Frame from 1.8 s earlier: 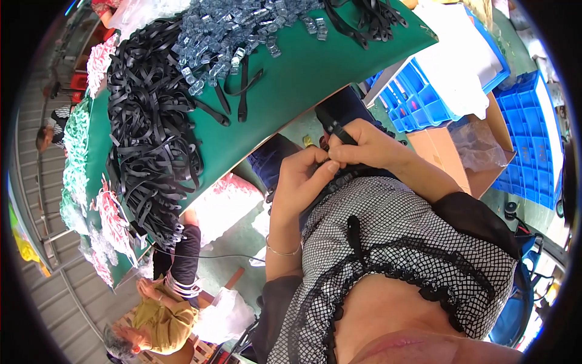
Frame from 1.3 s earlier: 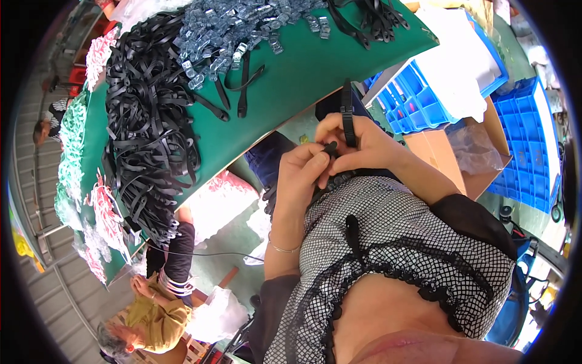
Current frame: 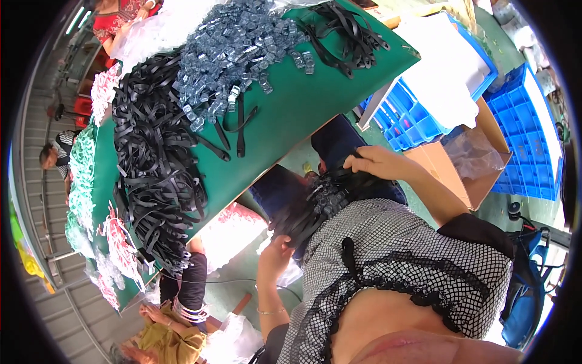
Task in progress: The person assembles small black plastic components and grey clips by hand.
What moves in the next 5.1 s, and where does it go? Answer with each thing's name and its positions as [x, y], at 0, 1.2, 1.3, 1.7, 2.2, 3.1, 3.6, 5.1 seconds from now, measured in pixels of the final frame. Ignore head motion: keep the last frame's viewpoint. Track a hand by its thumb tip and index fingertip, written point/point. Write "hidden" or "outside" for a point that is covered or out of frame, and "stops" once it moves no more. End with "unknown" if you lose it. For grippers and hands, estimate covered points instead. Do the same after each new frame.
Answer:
small bunch of black straps: hidden hidden hidden [333, 25] outside [350, 116] [336, 157] [336, 158]
grey translucent clip: hidden hidden hidden [303, 68] [303, 75] [314, 145] [296, 171] [311, 171]
left hand: [293, 250]/[288, 240] [323, 64]/[310, 56] [318, 68]/[306, 61] [302, 73]/[299, 67] [301, 82]/[303, 76] [299, 139]/[316, 138] [278, 167]/[304, 162] [307, 172]/[308, 171]
right hand: [355, 162]/[352, 165] [309, 22]/[313, 20] [309, 22]/[309, 19] [309, 17]/[312, 12] [332, 7]/outside [336, 122]/[323, 129] [326, 173]/[316, 156] [328, 166]/[324, 153]

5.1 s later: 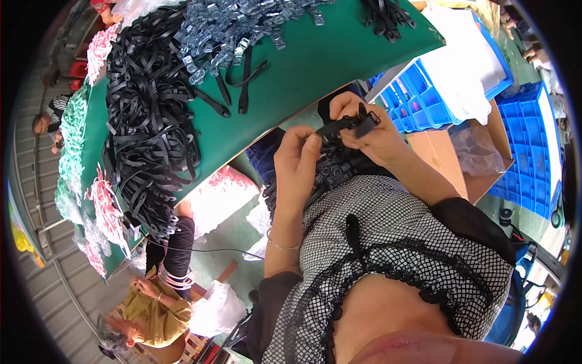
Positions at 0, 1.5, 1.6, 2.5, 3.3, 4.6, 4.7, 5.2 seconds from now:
small bunch of black straps: [350, 125] [429, 122] [449, 137] [401, 140] [395, 149] [428, 138] [432, 134] [420, 118]
grey translucent clip: [320, 136] [374, 107] [391, 116] hidden hidden hidden hidden hidden
grey translucent clip: hidden hidden hidden hidden hidden [380, 130] [379, 125] [364, 97]
left hand: [316, 136]/[315, 135] [369, 127]/[367, 119] [385, 137]/[383, 127] [390, 170]/[381, 166] [367, 138]/[368, 140] [370, 130]/[372, 124] [376, 127]/[381, 118] [358, 98]/[368, 102]
right hand: [341, 131]/[338, 117] [412, 120]/[401, 122] [437, 135]/[419, 140] [380, 152]/[380, 163] [393, 177]/[398, 188] [397, 148]/[400, 133] [405, 144]/[409, 128] [406, 127]/[391, 134]

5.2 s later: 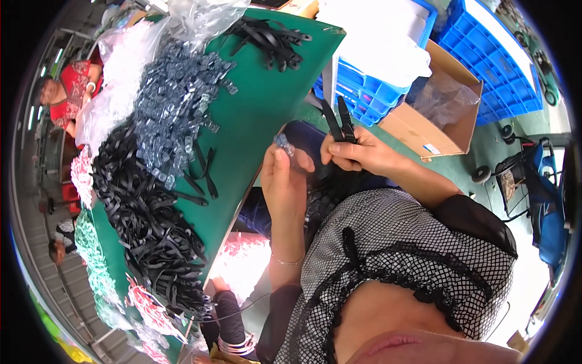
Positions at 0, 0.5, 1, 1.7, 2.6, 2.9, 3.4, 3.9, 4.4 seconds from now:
small bunch of black straps: [342, 129] [336, 145] [316, 142] [309, 150] [314, 154] [316, 158] [314, 163] [314, 160] [317, 175]
grey translucent clip: [284, 145] [287, 150] [278, 171] [286, 181] [292, 180] [292, 184] hidden hidden hidden
left hand: [278, 150]/[291, 146] [303, 148]/[303, 146] [265, 176]/[283, 173] [273, 184]/[292, 176] [286, 181]/[289, 171] [281, 180]/[290, 179] [291, 181]/[295, 182] [305, 185]/[304, 186] [297, 208]/[309, 211]
right hand: [332, 146]/[326, 158] [319, 159]/[311, 158] [305, 153]/[295, 158] [302, 162]/[298, 168] [299, 162]/[294, 162] [301, 182]/[297, 173] [298, 184]/[293, 178] [300, 178]/[309, 175] [310, 191]/[322, 195]

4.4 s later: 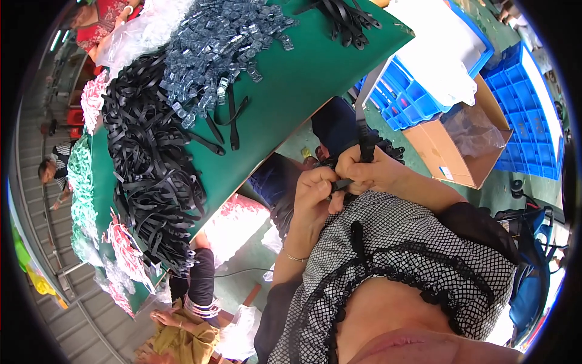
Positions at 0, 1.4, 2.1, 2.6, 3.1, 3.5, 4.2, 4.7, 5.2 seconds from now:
small bunch of black straps: [360, 157] [360, 142] [366, 149] [365, 121] [369, 121] [380, 110] [433, 105] [474, 115] [479, 124]
grey translucent clip: hidden hidden hidden hidden hidden [305, 87] [340, 110] [341, 115] [349, 119]
left hand: [329, 184]/[337, 190] [321, 164]/[335, 162] [298, 236]/[293, 223] [255, 71]/[242, 76] [269, 78]/[260, 71] [304, 93]/[307, 91] [338, 114]/[341, 104] [336, 112]/[335, 117] [348, 116]/[338, 134]
right hand: [350, 170]/[358, 178] [344, 164]/[338, 147] [359, 161]/[357, 154] [361, 129]/[355, 138] [359, 128]/[347, 136] [372, 122]/[353, 126] [414, 111]/[412, 107] [458, 107]/[457, 108] [465, 111]/[464, 113]

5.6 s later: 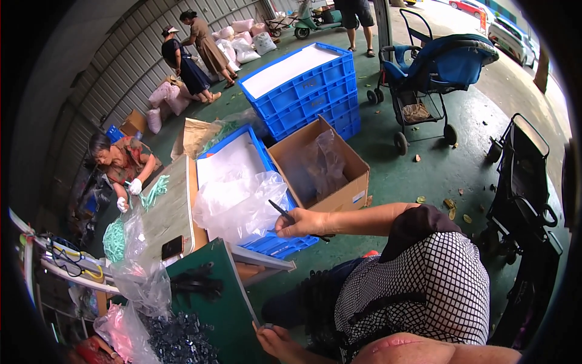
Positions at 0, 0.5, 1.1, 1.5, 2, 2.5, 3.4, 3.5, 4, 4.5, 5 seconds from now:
small bunch of black straps: [287, 217] [290, 227] [287, 237] [289, 248] [293, 272] [306, 112] [301, 206] [299, 241] [302, 283] [301, 287] [298, 299]
grey translucent clip: [266, 326] [269, 324] [271, 320] [276, 314] [286, 311] [289, 305] [293, 301] [293, 304] [297, 303] [289, 311] [289, 320]
left hand: [263, 329]/[274, 335] [265, 326]/[276, 331] [265, 323]/[260, 317] [272, 317]/[273, 314] [281, 314]/[288, 313] [281, 303]/[287, 305] [288, 303]/[292, 305] [288, 305]/[293, 306] [291, 304]/[297, 304] [282, 313]/[292, 315] [281, 326]/[289, 322]
right hand: [278, 235]/[280, 233] [281, 246]/[282, 242] [284, 260]/[283, 256] [288, 270]/[286, 266] [297, 296]/[291, 290] [293, 119]/[297, 120] [296, 222]/[293, 220] [298, 259]/[294, 258] [308, 302]/[302, 298] [306, 304]/[300, 299] [304, 313]/[297, 309]

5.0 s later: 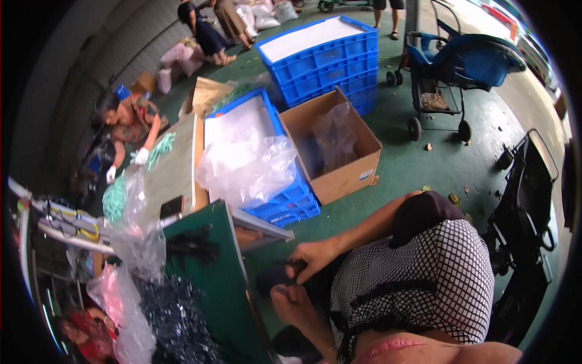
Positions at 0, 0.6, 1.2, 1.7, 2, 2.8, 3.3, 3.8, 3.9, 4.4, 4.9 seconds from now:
small bunch of black straps: [296, 268] [279, 277] [277, 292] [280, 293] [283, 294] [279, 293] [282, 297] [283, 300] [283, 301] [288, 303] [282, 302]
grey translucent clip: [284, 288] [271, 306] [272, 313] [275, 309] [275, 304] [280, 312] [280, 314] hidden hidden hidden hidden
left hand: [275, 294]/[283, 290] [262, 312]/[271, 303] [263, 319]/[271, 310] [266, 316]/[274, 305] [274, 309]/[276, 305] [271, 316]/[274, 310] [277, 317]/[280, 317] [278, 318]/[280, 318] [278, 317]/[278, 318] [286, 312]/[280, 312] [285, 327]/[297, 320]
right hand: [301, 283]/[294, 278] [283, 294]/[276, 289] [281, 304]/[275, 301] [283, 303]/[274, 301] [280, 301]/[275, 298] [285, 308]/[277, 304] [285, 311]/[278, 309] [288, 314]/[279, 312] [287, 312]/[277, 312] [282, 309]/[289, 305] [285, 309]/[298, 304]

